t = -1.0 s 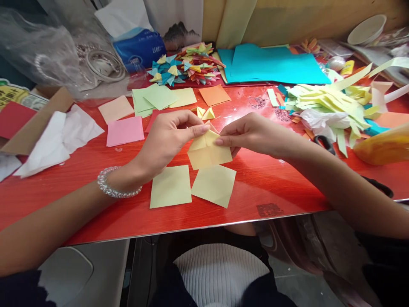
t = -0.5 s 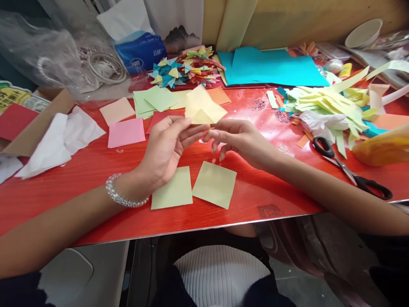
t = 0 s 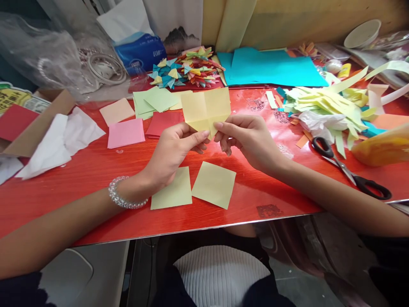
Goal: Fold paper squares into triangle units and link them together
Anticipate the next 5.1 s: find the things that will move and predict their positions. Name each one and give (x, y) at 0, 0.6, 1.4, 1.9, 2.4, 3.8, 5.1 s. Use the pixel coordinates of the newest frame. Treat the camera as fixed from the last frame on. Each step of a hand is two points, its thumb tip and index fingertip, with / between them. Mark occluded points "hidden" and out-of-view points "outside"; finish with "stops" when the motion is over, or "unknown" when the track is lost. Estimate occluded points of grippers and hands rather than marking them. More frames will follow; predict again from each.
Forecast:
yellow origami paper: (206, 111) (213, 125) (220, 130) (217, 132) (216, 135) (212, 135) (211, 136)
left hand: (211, 132)/(208, 136) (209, 125)/(205, 126) (211, 129)/(219, 116) (211, 128)/(210, 129) (215, 130)/(207, 142) (209, 131)/(205, 144) (207, 127)/(206, 134)
right hand: (216, 124)/(221, 138) (210, 131)/(207, 133) (213, 134)/(210, 135) (210, 137)/(211, 137) (209, 142)/(213, 142) (214, 128)/(208, 132) (221, 124)/(210, 120)

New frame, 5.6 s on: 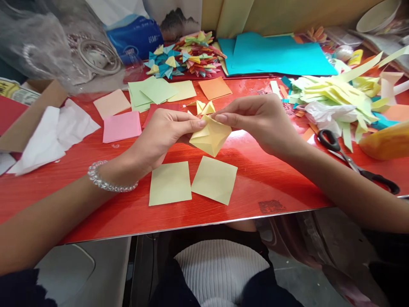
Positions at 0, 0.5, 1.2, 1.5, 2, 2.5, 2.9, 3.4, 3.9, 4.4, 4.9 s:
yellow origami paper: (211, 136) (210, 144) (210, 152) (210, 154) (211, 158) (211, 161) (205, 133) (211, 123) (211, 133) (209, 118) (207, 120)
left hand: (209, 121)/(208, 130) (213, 130)/(209, 139) (209, 143)/(204, 151) (207, 146)/(204, 153) (209, 145)/(209, 151) (214, 143)/(209, 151) (200, 113)/(198, 123) (208, 121)/(205, 126) (215, 134)/(207, 139) (215, 122)/(211, 124) (205, 109)/(208, 117)
right hand: (215, 117)/(214, 122) (212, 135)/(214, 136) (208, 145)/(213, 148) (209, 148)/(215, 151) (208, 152)/(218, 154) (211, 156)/(225, 158) (217, 113)/(219, 135) (214, 119)/(218, 130) (211, 131)/(216, 136) (211, 130)/(218, 136) (214, 113)/(220, 132)

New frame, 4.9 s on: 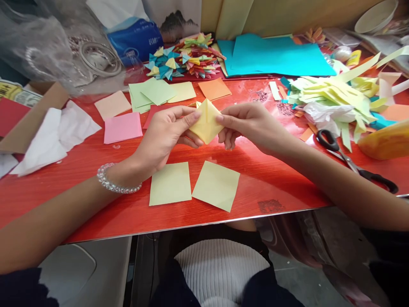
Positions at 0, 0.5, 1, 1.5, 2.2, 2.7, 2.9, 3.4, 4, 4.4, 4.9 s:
yellow origami paper: (206, 121) (212, 115) (211, 122) (207, 131) (207, 129) (207, 124) (207, 124) (206, 129) (207, 130) (205, 129) (201, 127)
left hand: (204, 110)/(207, 118) (205, 106)/(208, 93) (206, 127)/(208, 124) (208, 132)/(207, 130) (208, 129)/(208, 127) (206, 127)/(206, 120) (204, 125)/(206, 119) (208, 127)/(205, 129) (199, 126)/(204, 122) (198, 122)/(204, 123) (197, 124)/(197, 107)
right hand: (213, 114)/(220, 133) (219, 106)/(221, 127) (217, 110)/(216, 125) (209, 120)/(210, 130) (208, 129)/(208, 132) (213, 126)/(209, 122) (214, 126)/(209, 120) (210, 131)/(206, 128) (214, 125)/(209, 122) (215, 128)/(208, 124) (205, 134)/(205, 137)

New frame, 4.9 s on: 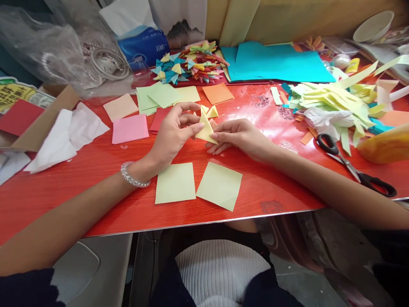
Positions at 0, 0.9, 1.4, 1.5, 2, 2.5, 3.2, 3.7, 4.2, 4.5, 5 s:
yellow origami paper: (206, 129) (207, 143) (205, 151) (204, 151) (210, 136) (212, 134) (210, 130) (211, 128) (209, 127) (211, 129) (211, 130)
left hand: (203, 126)/(203, 110) (214, 130)/(211, 140) (216, 137)/(210, 141) (215, 136)/(207, 144) (219, 132)/(208, 140) (214, 129)/(205, 135) (204, 129)/(213, 119) (204, 129)/(211, 119) (202, 129)/(210, 124) (204, 130)/(211, 127) (211, 130)/(210, 131)
right hand: (210, 136)/(209, 138) (202, 149)/(211, 157) (204, 154)/(214, 164) (204, 156)/(215, 166) (203, 141)/(212, 151) (207, 138)/(211, 146) (212, 131)/(213, 133) (218, 125)/(217, 120) (218, 127)/(217, 124) (216, 124)/(218, 124) (212, 130)/(213, 135)

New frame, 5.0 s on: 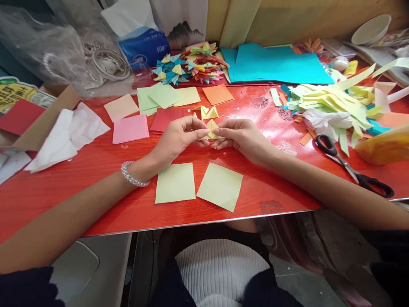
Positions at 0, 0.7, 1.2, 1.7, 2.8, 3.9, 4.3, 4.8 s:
yellow origami paper: (212, 130) (212, 132) (210, 134) (209, 139) (213, 129) (210, 132) stops
left hand: (212, 131)/(210, 131) (210, 134)/(207, 130) (208, 132)/(206, 119) (208, 129)/(208, 127) (204, 127)/(211, 122) (206, 131)/(212, 126) (210, 128)/(211, 130) (211, 129)/(212, 135)
right hand: (212, 131)/(213, 136) (208, 137)/(214, 141) (208, 136)/(211, 144) (208, 141)/(209, 148) (216, 130)/(216, 123) (218, 130)/(214, 127) (218, 130)/(215, 129) (216, 132)/(214, 132)

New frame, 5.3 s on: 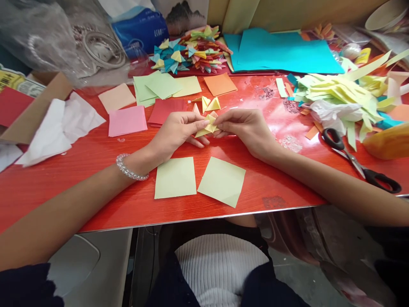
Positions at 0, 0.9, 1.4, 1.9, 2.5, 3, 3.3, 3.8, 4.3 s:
left hand: (214, 121)/(213, 128) (214, 127)/(213, 129) (214, 132)/(209, 136) (217, 136)/(213, 135) (218, 138)/(215, 134) (222, 129)/(213, 133) (219, 123)/(207, 128) (220, 124)/(206, 136) (214, 119)/(213, 114)
right hand: (218, 125)/(215, 126) (211, 124)/(215, 129) (214, 122)/(216, 129) (215, 120)/(218, 130) (217, 120)/(220, 136) (212, 132)/(217, 128) (208, 135)/(214, 144) (206, 140)/(210, 152) (209, 136)/(209, 147)

